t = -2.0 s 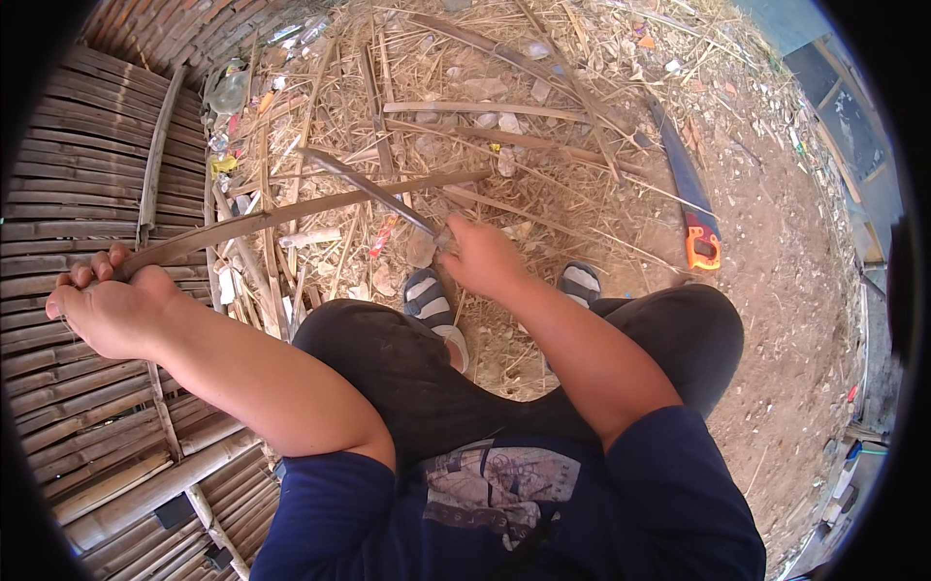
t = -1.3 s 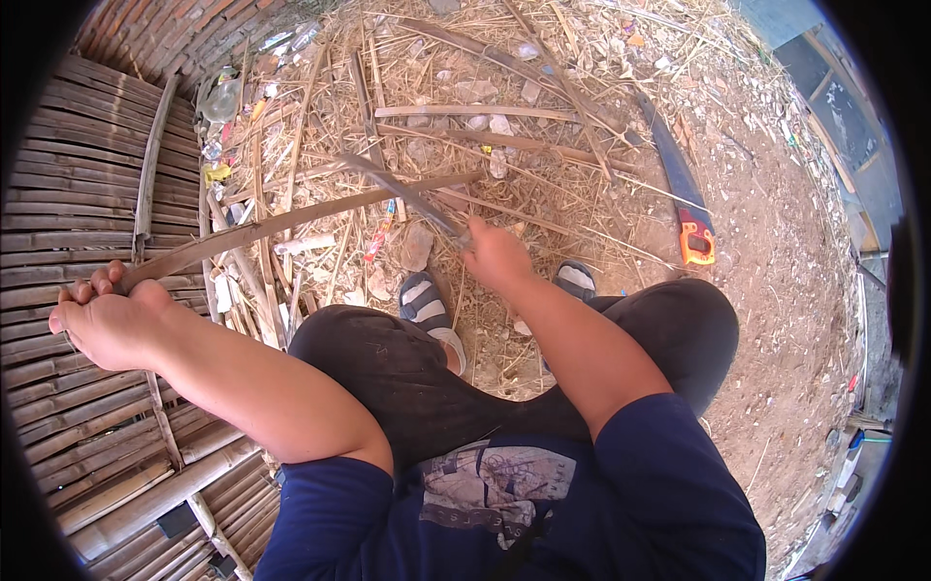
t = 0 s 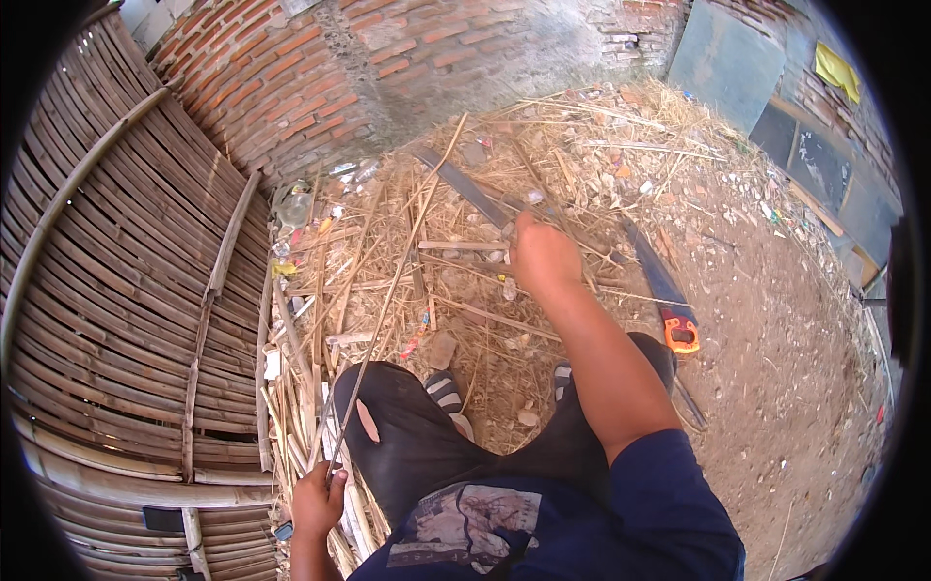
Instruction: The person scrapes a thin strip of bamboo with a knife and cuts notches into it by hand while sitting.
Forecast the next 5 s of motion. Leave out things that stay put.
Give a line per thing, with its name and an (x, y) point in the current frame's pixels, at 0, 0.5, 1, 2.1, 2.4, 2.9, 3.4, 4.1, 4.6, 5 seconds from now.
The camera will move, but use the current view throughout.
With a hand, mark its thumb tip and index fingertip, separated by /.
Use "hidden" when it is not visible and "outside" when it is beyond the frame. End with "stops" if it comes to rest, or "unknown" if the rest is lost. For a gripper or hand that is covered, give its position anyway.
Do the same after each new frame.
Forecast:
flat bamboo strip: (390, 295) (386, 280) (405, 313) (402, 304) (438, 271) (460, 260) (440, 267) (368, 288) (374, 250) (381, 234)
long machete knife: (473, 193) (480, 206) (450, 238) (597, 164) (523, 165) (571, 151) (596, 198) (545, 214) (476, 200) (466, 208)
left hand: (348, 474)/(333, 472) (312, 470)/(318, 488) (303, 497)/(304, 509) (318, 478)/(306, 482) (349, 440)/(330, 435) (350, 394)/(327, 384) (376, 409)/(351, 387) (192, 322)/(227, 258) (294, 200)/(301, 199) (299, 181)/(313, 193)
right hand: (531, 248)/(529, 234) (529, 259)/(540, 242) (524, 260)/(519, 251) (575, 207)/(582, 208) (515, 231)/(518, 225) (541, 202)/(549, 203) (552, 215)/(553, 216) (525, 243)/(529, 249) (493, 265)/(506, 258) (521, 285)/(521, 262)

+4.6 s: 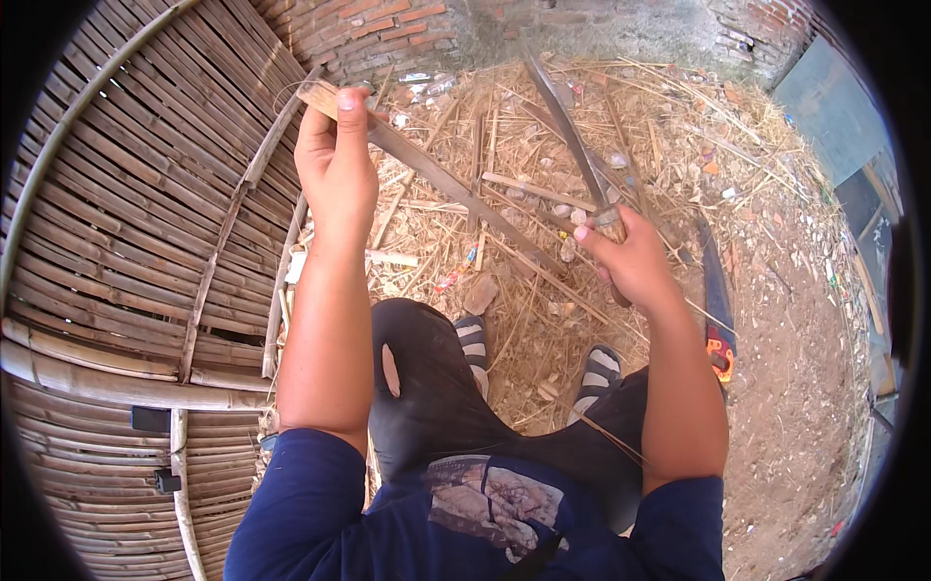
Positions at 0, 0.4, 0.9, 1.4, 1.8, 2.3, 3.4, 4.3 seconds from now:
flat bamboo strip: (444, 179) (458, 161) (470, 161) (479, 169) (476, 169) (548, 163) (491, 212) (410, 189)
long machete knife: (577, 150) (575, 160) (557, 200) (538, 199) (538, 192) (592, 89) (705, 134) (536, 202)
left hand: (348, 95)/(359, 96) (360, 71)/(376, 91) (363, 64)/(374, 83) (385, 69)/(389, 84) (377, 78)/(375, 86) (509, 77)/(489, 71) (327, 105)/(359, 105) (228, 158)/(295, 140)
right hand: (578, 233)/(591, 227) (617, 279)/(620, 246) (618, 291)/(618, 252) (593, 279)/(607, 252) (586, 281)/(599, 249) (566, 195)/(578, 169) (694, 204)/(711, 191) (534, 272)/(555, 265)

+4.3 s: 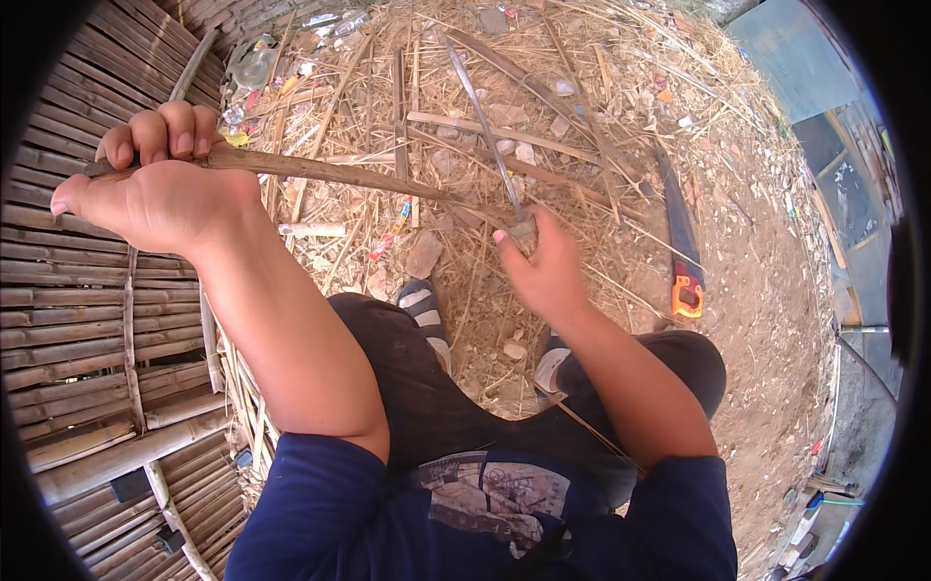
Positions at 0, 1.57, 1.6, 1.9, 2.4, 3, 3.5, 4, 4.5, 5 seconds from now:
flat bamboo strip: (320, 170) (300, 192) (300, 191) (299, 192) (296, 191) (305, 183) (333, 187) (331, 180) stops
long machete knife: (493, 150) (509, 354) (509, 354) (507, 359) (523, 337) (624, 134) (471, 225) (480, 221) (486, 212) (495, 203)
thin bamboo sliver: (589, 428) hidden hidden (617, 448) (644, 438) hidden hidden hidden hidden hidden
left hand: (58, 219)/(136, 148) (89, 192)/(148, 158) (89, 192)/(147, 158) (86, 193)/(145, 158) (86, 198)/(144, 160) (67, 207)/(139, 149) (77, 216)/(143, 159) (79, 224)/(139, 168) (86, 214)/(143, 165) (90, 216)/(147, 167)
right hand: (499, 241)/(522, 226) (551, 423)/(567, 390) (552, 420)/(567, 390) (556, 409)/(565, 384) (569, 397)/(580, 377) (643, 205)/(661, 190) (492, 278)/(509, 263) (494, 289)/(508, 278) (493, 283)/(506, 270) (494, 275)/(508, 258)

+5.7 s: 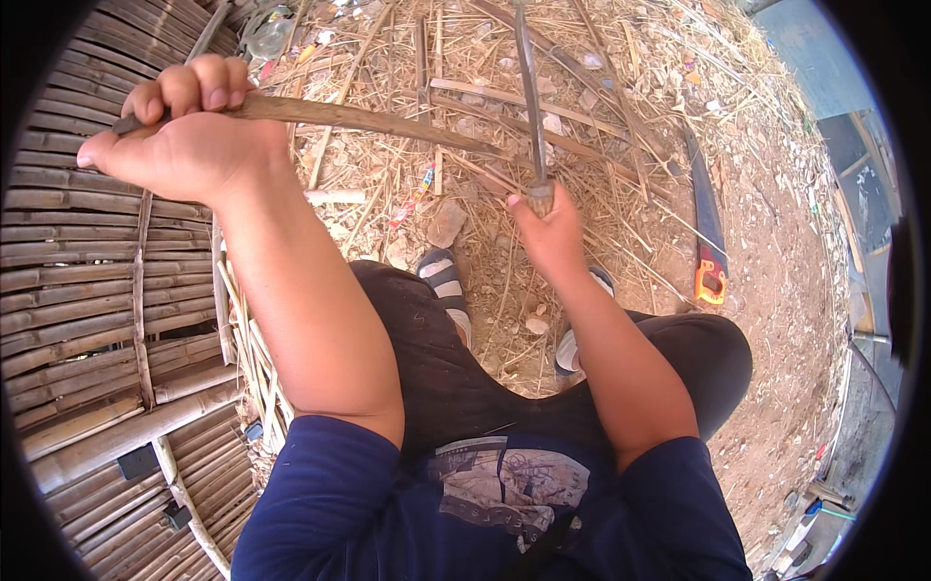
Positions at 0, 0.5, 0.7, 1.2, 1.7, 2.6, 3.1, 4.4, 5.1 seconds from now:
flat bamboo strip: (349, 116) (396, 58) (408, 44) (527, 64) (539, 84) (547, 49) (508, 45) (343, 112) (346, 110)
long machete knife: (532, 109) (486, 140) (415, 64) (477, 23) (502, 22) (482, 39) (460, 44) (530, 138) (503, 162)
left hand: (86, 168)/(159, 108) (62, 196)/(167, 99) (110, 292)/(96, 182) (176, 444)/(160, 463) (168, 441)/(154, 460) (166, 443)/(151, 458) (160, 427)/(152, 443) (77, 159)/(160, 79) (105, 147)/(187, 85)
right hand: (519, 206)/(540, 186) (466, 171)/(476, 146) (455, 162)/(466, 143) (499, 133)/(505, 117) (505, 127)/(517, 112) (490, 145)/(501, 130) (476, 154)/(493, 141) (530, 218)/(545, 205) (527, 242)/(544, 227)

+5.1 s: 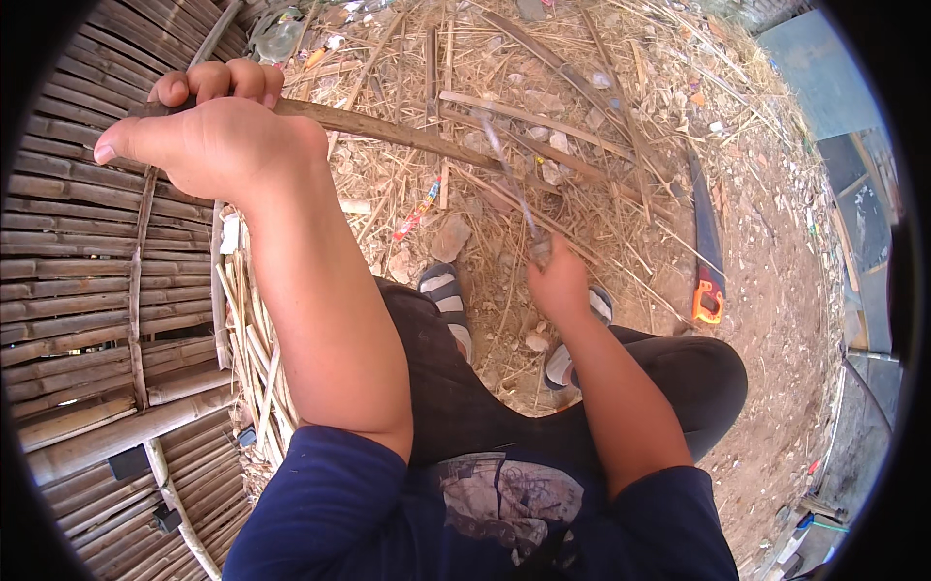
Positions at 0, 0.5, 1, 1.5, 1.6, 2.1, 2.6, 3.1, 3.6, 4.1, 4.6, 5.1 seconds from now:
flat bamboo strip: (371, 126) (399, 120) (426, 125) (420, 127) (410, 122) (413, 121) (411, 124) (409, 125) (406, 126) (416, 131) (417, 117) (427, 109)
long machete knife: (512, 182) (556, 127) (635, 149) (523, 208) (535, 193) (532, 189) (526, 200) (526, 198) (521, 200) (519, 212) (554, 143) (477, 145)
left hand: (112, 146)/(204, 86) (142, 49)/(226, 56) (75, 73)/(218, 2) (93, 103)/(199, 39) (91, 118)/(191, 46) (94, 125)/(193, 50) (97, 123)/(194, 51) (100, 123)/(196, 57) (101, 121)/(191, 57) (104, 126)/(201, 56) (95, 93)/(210, 31) (82, 90)/(210, 26)
right hand: (533, 263)/(549, 248) (552, 230)/(571, 207) (607, 222)/(616, 217) (535, 278)/(550, 265) (540, 268)/(555, 253) (539, 265)/(553, 252) (535, 271)/(548, 256) (531, 271)/(543, 258) (529, 271)/(539, 257) (534, 280)/(550, 264) (541, 227)/(553, 212) (506, 260)/(522, 230)

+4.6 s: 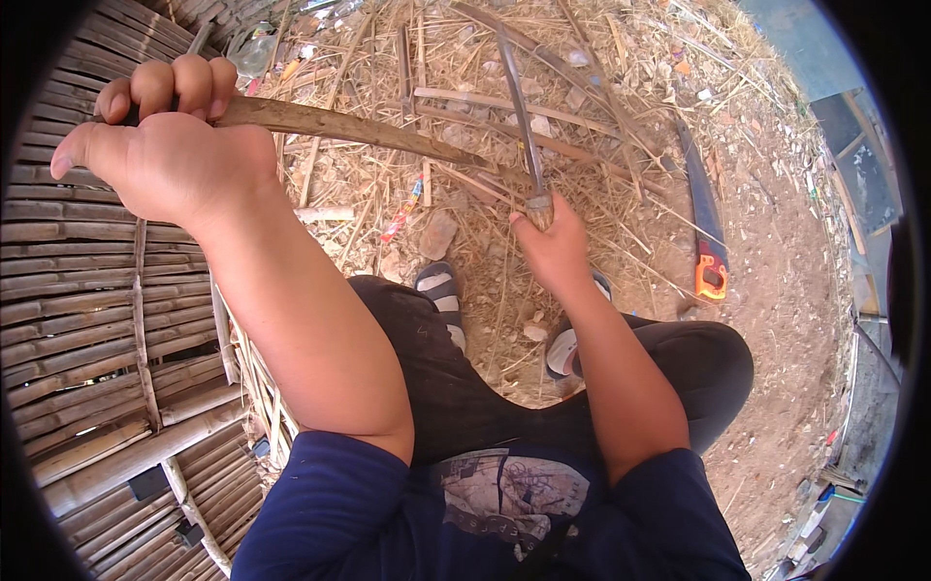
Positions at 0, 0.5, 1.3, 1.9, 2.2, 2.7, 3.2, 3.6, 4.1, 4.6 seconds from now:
flat bamboo strip: (349, 128) (354, 119) (343, 119) (368, 125) (382, 125) (374, 123) (366, 124) (374, 132) (360, 135) (360, 134)
long machete knife: (524, 128) (440, 140) (512, 161) (480, 149) (508, 163) (454, 162) (508, 180) (439, 173) (432, 172) (455, 173)
left hand: (54, 171)/(138, 93) (42, 175)/(132, 93) (37, 156)/(139, 82) (31, 198)/(114, 130) (28, 195)/(114, 134) unknown
right hand: (518, 216)/(531, 200) (481, 256)/(497, 222) (508, 240)/(522, 229) (523, 245)/(529, 210) (537, 245)/(543, 222) (479, 254)/(492, 228) (511, 250)/(525, 232) (475, 258)/(486, 233) (476, 254)/(488, 232) (484, 254)/(494, 235)

